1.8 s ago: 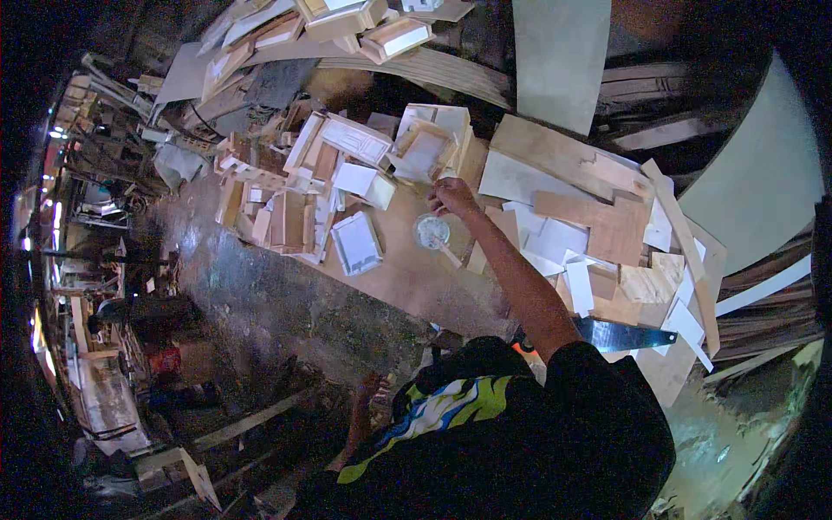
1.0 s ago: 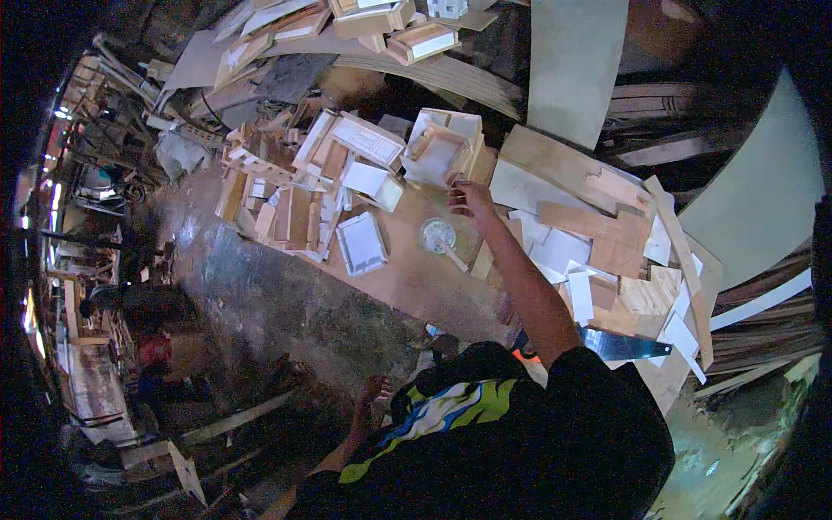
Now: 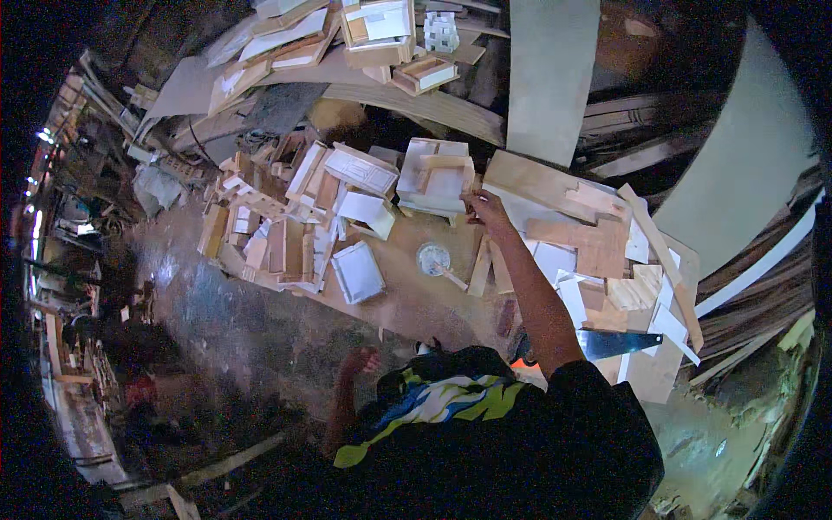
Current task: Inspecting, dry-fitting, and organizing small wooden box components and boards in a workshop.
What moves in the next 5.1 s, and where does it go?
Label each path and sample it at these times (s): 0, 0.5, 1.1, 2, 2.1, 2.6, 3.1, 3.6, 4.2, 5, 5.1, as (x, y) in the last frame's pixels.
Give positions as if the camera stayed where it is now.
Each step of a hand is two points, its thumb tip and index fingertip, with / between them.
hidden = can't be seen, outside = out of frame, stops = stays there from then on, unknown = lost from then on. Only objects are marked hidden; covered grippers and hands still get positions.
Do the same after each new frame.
small open wooden box with white base: (447, 181) (448, 230) (455, 275) (474, 292) (476, 293) (476, 292) (472, 298) (475, 287) stops
left hand: (361, 379)/(367, 380) (393, 229)/(413, 229) (423, 271)/(433, 262) (435, 282)/(445, 280) (438, 282)/(448, 281) (432, 276)/(444, 277) (442, 291)/(446, 288) (437, 281)/(442, 280) (433, 281)/(440, 281) (430, 286)/(436, 279) (432, 283)/(436, 276)
right hand: (465, 197)/(467, 198) (479, 259)/(483, 245) (479, 304)/(490, 290) (504, 303)/(503, 297) stops

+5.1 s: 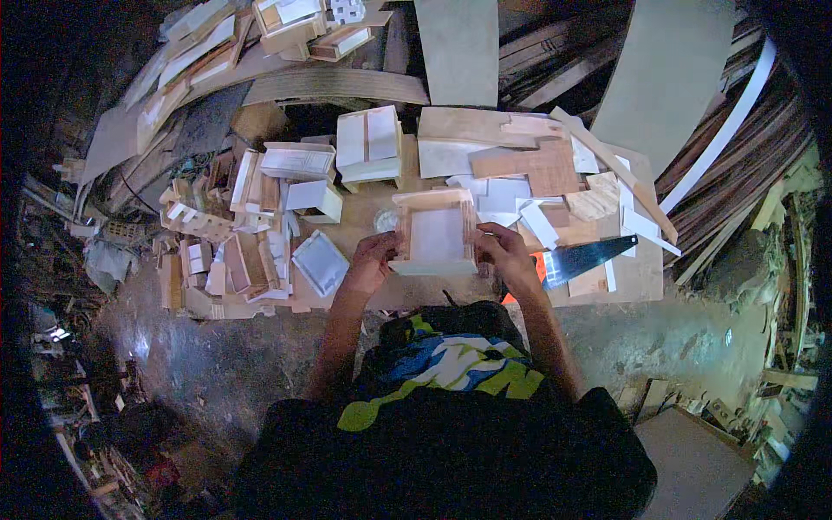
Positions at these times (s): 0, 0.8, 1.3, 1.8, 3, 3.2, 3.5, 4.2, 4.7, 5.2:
small open wooden box with white base: (434, 233) (464, 224) (532, 227) (553, 217) (532, 239) (531, 243) (529, 248) (381, 149) (368, 141) (365, 138)
left hand: (396, 243)/(398, 235) (403, 228)/(412, 223) (470, 229)/(471, 205) (495, 213)/(503, 180) (480, 252)/(470, 199) (481, 255)/(471, 205) (479, 260)/(469, 209) (372, 177)/(349, 168) (358, 160)/(331, 160) (354, 151)/(327, 157)
right hand: (476, 237)/(472, 236) (507, 242)/(495, 231) (547, 247)/(551, 221) (573, 234)/(571, 202) (548, 238)/(539, 195) (545, 242)/(535, 203) (542, 243)/(533, 205) (538, 244)/(530, 229) (540, 281)/(538, 281) (544, 292)/(542, 293)

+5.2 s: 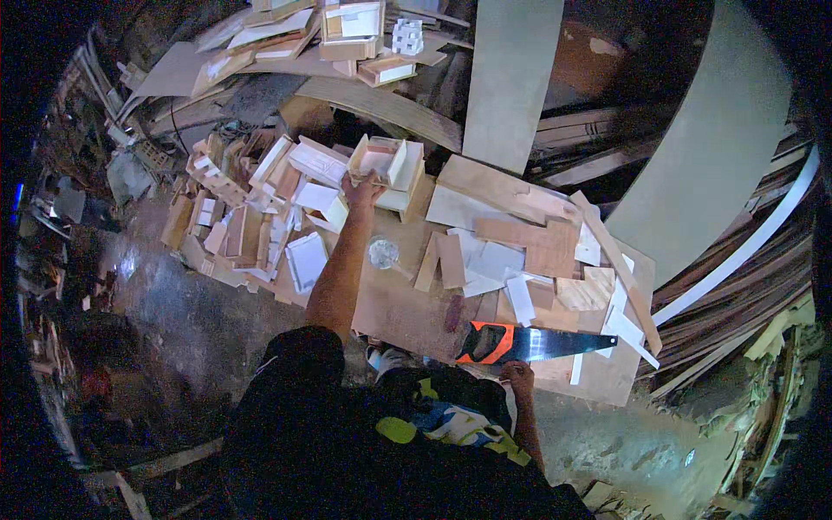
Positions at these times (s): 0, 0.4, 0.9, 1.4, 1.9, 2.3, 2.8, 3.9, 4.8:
left hand: (374, 173)/(349, 169) (378, 172)/(360, 167) (370, 180)/(357, 177) (349, 327)/(356, 327) (370, 371)/(399, 355) (327, 323)/(369, 338) (319, 315)/(367, 329) (287, 345)/(301, 343) (337, 313)/(346, 315)
right hand: (508, 364)/(506, 364) (509, 364)/(507, 364) (507, 361)/(506, 362) (506, 348)/(502, 350) (392, 327)/(372, 333) (373, 342)/(363, 340) (379, 322)/(357, 315) (520, 290)/(526, 283) (542, 284)/(547, 275)

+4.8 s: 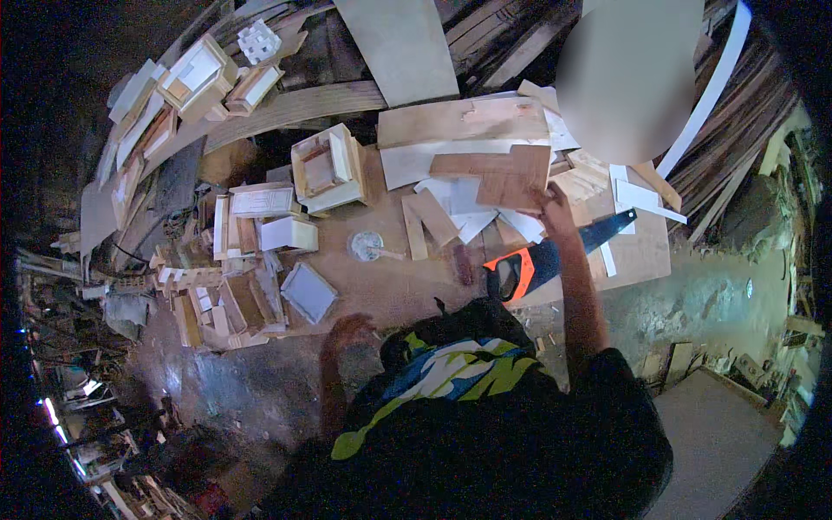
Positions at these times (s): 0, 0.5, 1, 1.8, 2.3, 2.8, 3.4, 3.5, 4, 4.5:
L-shaped brown plywood piece: (504, 174) (546, 220) (539, 239) (549, 241) stops
small white panel offcuts: (471, 196) (471, 196) (471, 196) (471, 196) (471, 196) (474, 193) (534, 133) (549, 141) (542, 193) (549, 190)
left hand: (358, 323)/(367, 319) (406, 228)/(405, 226) (393, 180)/(390, 182) (389, 185)/(379, 187) (419, 256)/(421, 255) (335, 322)/(341, 317) (356, 356)/(360, 350) (345, 383)/(348, 376) (370, 342)/(364, 336) (367, 386)/(367, 386)
right hand: (531, 193)/(531, 181) (555, 263)/(562, 250) (542, 289)/(550, 277) (558, 280)/(564, 284) (489, 221)/(492, 200) (483, 217)/(472, 173) (514, 155)/(549, 125) (531, 170)/(563, 140) (514, 212)/(528, 186) (467, 229)/(469, 227)

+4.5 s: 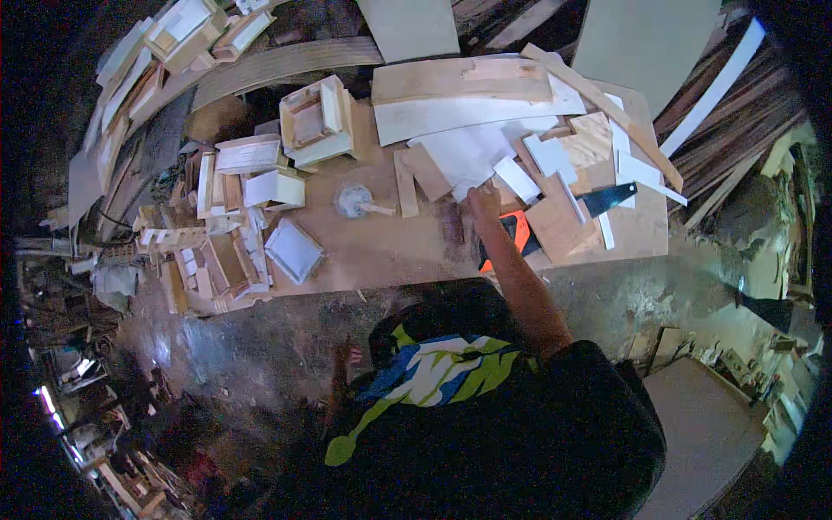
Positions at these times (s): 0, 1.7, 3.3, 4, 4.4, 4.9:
clear plastic glue cup with stick: (354, 200) (354, 200) (358, 195) (508, 221) (570, 220) (607, 235)
left hand: (352, 347)/(352, 346) (346, 298)/(362, 293) (381, 202)/(348, 180) (497, 230)/(474, 177) (549, 240)/(528, 181) (582, 254)/(560, 190)
right hand: (467, 189)/(470, 187) (509, 315)/(506, 320) (507, 325)/(500, 334) (502, 242)/(527, 214) (540, 241)/(574, 209) (556, 248)/(596, 211)

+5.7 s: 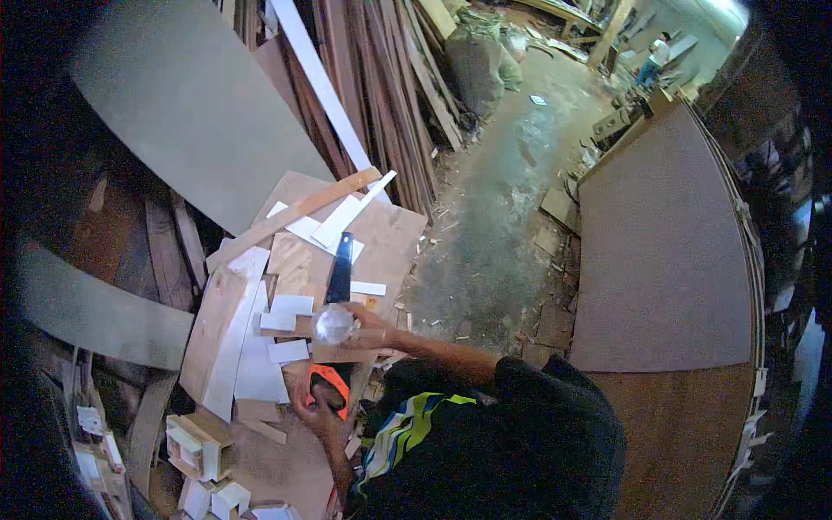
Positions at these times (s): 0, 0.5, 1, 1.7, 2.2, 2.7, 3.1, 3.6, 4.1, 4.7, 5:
L-shaped brown plywood piece: (338, 347) (338, 347) (338, 347) (338, 347) (338, 347) (338, 347) (338, 347) (338, 347) (338, 347) (328, 329) (315, 325)
clear plastic glue cup with stick: (333, 325) (383, 248) (372, 257) (365, 261) stops
small white panel offcuts: (286, 312) (286, 312) (286, 312) (286, 312) (286, 312) (286, 312) (271, 304) (269, 311) stops
thin white strip: (323, 316) (323, 316) (323, 316) (323, 316) (323, 316) (317, 315) (301, 280) (331, 279) (307, 262) hidden hidden
left hand: (318, 393)/(295, 390) (315, 492)/(314, 491) (361, 501)/(367, 496) (347, 475)/(361, 472) (361, 470)/(372, 466) (416, 510)/(430, 500) (382, 483)/(387, 479) (407, 491)/(413, 489) (360, 493)/(362, 486) (341, 484)/(343, 477) (348, 491)/(349, 484)
right hand: (341, 350)/(333, 309) (375, 263)/(382, 242) (378, 275)/(392, 242) (456, 273)/(455, 266) (347, 333)/(334, 309) (341, 314)/(340, 305) (319, 283)/(318, 279) (340, 289)/(342, 288) (328, 276)/(326, 280) (370, 328)/(370, 322) (347, 319)/(343, 315)

